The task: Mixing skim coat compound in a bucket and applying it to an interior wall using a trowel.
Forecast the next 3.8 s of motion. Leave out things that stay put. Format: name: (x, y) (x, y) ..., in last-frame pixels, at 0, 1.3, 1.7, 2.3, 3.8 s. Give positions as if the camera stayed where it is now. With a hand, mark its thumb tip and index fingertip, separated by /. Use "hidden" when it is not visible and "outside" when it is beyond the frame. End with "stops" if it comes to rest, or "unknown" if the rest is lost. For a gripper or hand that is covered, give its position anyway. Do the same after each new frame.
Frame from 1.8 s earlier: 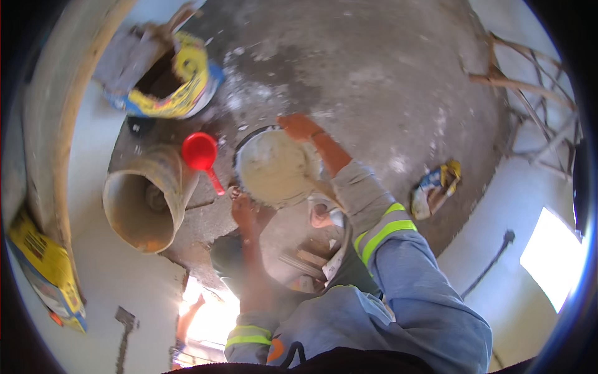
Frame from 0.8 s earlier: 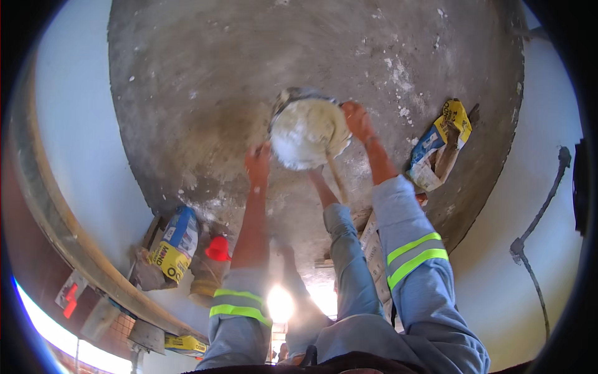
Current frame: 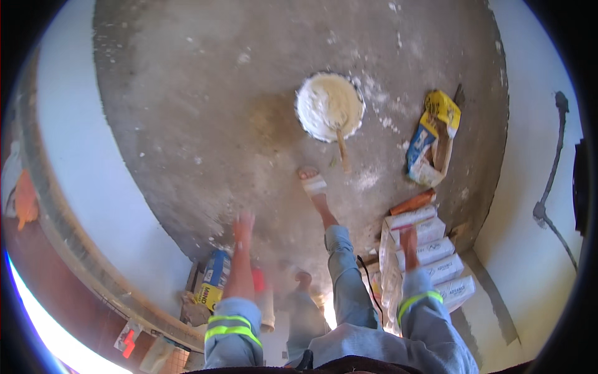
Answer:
left hand: (249, 218)/(247, 212) (188, 280)/(193, 280) (118, 285)/(118, 280) (67, 178)/(77, 169) unknown
right hand: (400, 232)/(405, 229) (386, 240)/(393, 235) (88, 229)/(73, 202) (385, 121)/(396, 126) outside

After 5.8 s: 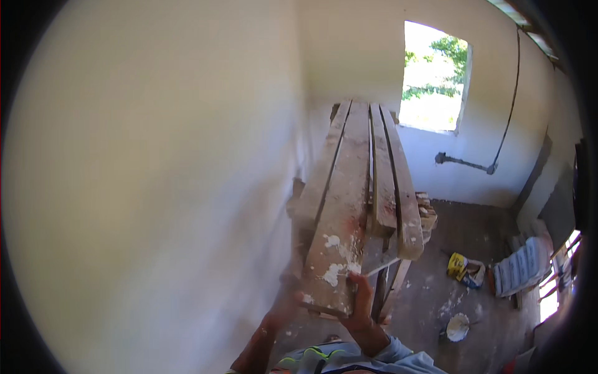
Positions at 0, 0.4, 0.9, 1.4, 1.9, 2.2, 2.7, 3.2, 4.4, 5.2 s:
wooden plank-top scaffold trestle: (360, 201) (361, 203) (322, 213) (295, 196) (295, 196) (295, 196) (295, 196) (302, 199) (337, 206) (295, 216)
left hand: (300, 295)/(303, 284) (274, 313)/(283, 297) (220, 295)/(247, 286) (314, 344)/(313, 349) (414, 257)/(415, 257) (409, 209)/(410, 209) (396, 140)/(392, 141) (391, 129)/(381, 132) (401, 146)/(393, 158) (380, 140)/(373, 145)
right hand: (350, 284)/(342, 277) (337, 303)/(322, 296) (393, 370)/(394, 370) outside (478, 314)/(475, 315) (456, 324)/(455, 327) (463, 233)/(461, 235) (403, 131)/(399, 135) (358, 100)/(352, 101) (339, 104)/(340, 105)

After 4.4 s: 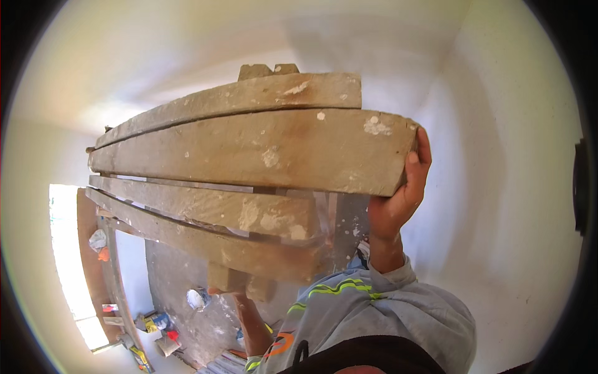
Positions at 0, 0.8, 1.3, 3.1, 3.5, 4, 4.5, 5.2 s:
wooden plank-top scaffold trestle: (238, 173) (224, 130) (226, 116) (199, 105) stops
left hand: (220, 281)/(217, 256) (238, 237)/(250, 222) (245, 210)/(251, 202) (302, 373)/(302, 369) (181, 321)/(183, 314) (282, 370)/(284, 363) (203, 354)/(204, 353) outside
right hand: (420, 158)/(419, 130) (408, 89)/(400, 93) (404, 65)/(396, 69) (293, 235)/(295, 236) (180, 311)/(179, 308) (228, 244)/(229, 246) (182, 312)/(182, 311) (194, 314)/(195, 313)

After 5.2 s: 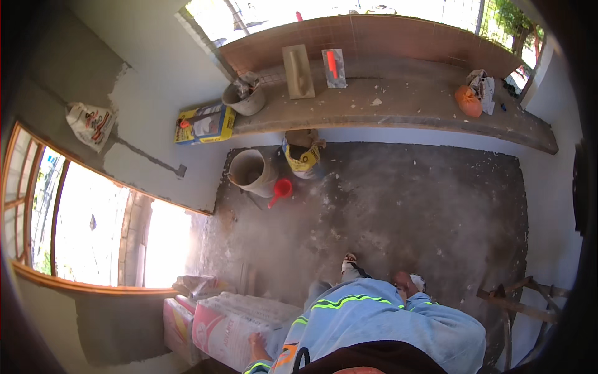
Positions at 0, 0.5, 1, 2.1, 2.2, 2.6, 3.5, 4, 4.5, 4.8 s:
black bucket of skim coat: (417, 283) (417, 283) (417, 283) (417, 283) (417, 283) (417, 283) (446, 322) hidden hidden hidden
wooden-handled mixing spatula: (389, 294) (389, 294) (389, 294) (389, 294) (389, 294) (389, 294) (413, 339) hidden hidden hidden
steel trowel with orange handle: (334, 67) (334, 67) (321, 79) (477, 311) (465, 314) (435, 294) (482, 328) hidden hidden hidden
left hand: (256, 328)/(259, 328) (333, 106)/(334, 104) (324, 74)/(324, 70) (461, 292)/(458, 295) (448, 298)/(448, 300) (426, 281)/(427, 284) (466, 317)/(463, 317) unknown
right hand: (389, 282)/(390, 282) (418, 269)/(419, 270) (276, 271)/(275, 269) (370, 297)/(371, 295) (376, 289)/(376, 287) (385, 269)/(385, 269) (411, 327)/(409, 324) unknown

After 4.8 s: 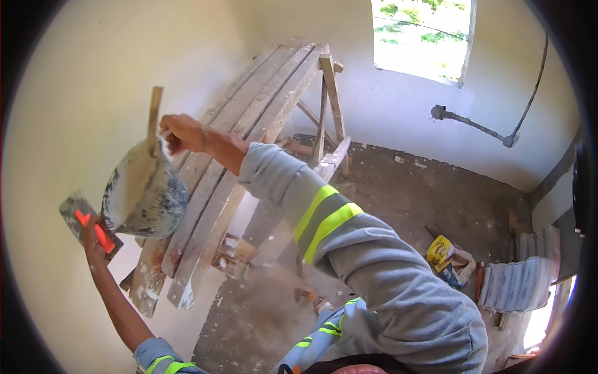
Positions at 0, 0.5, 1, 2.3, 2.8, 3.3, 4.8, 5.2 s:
black bucket of skim coat: (145, 194) (140, 205) stops
steel trowel with orange handle: (91, 227) (51, 277) (273, 66) (236, 120) (223, 120) (241, 115) (252, 54) (259, 4)
left hand: (92, 217)/(95, 219) (64, 250)/(59, 249) (279, 74)/(270, 90) (240, 117)/(228, 120) (229, 120)/(219, 121) (257, 121)/(247, 117) (249, 53)/(245, 58) (255, 6)/(252, 11)
right hand: (156, 124)/(155, 135) (401, 221)/(403, 220) (447, 166)/(448, 167) outside outside unknown

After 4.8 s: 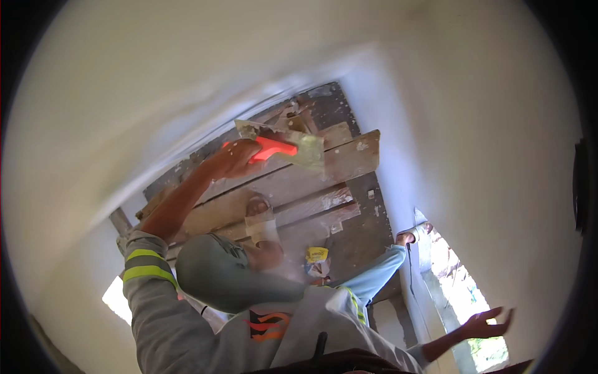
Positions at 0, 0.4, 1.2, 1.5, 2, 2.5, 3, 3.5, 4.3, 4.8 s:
steel trowel with orange handle: (276, 147) (387, 129) (161, 172) (109, 229) (132, 339) (115, 341) (138, 349) (147, 351) (152, 351) (167, 358)
left hand: (260, 169)/(254, 159) (358, 135)/(358, 107) (131, 198)/(128, 165) (101, 264)/(102, 244) (132, 350)/(136, 340) (113, 352)/(116, 347) (139, 359)/(138, 353) (150, 360)/(148, 353) (156, 358)/(154, 352) (168, 360)/(167, 357)

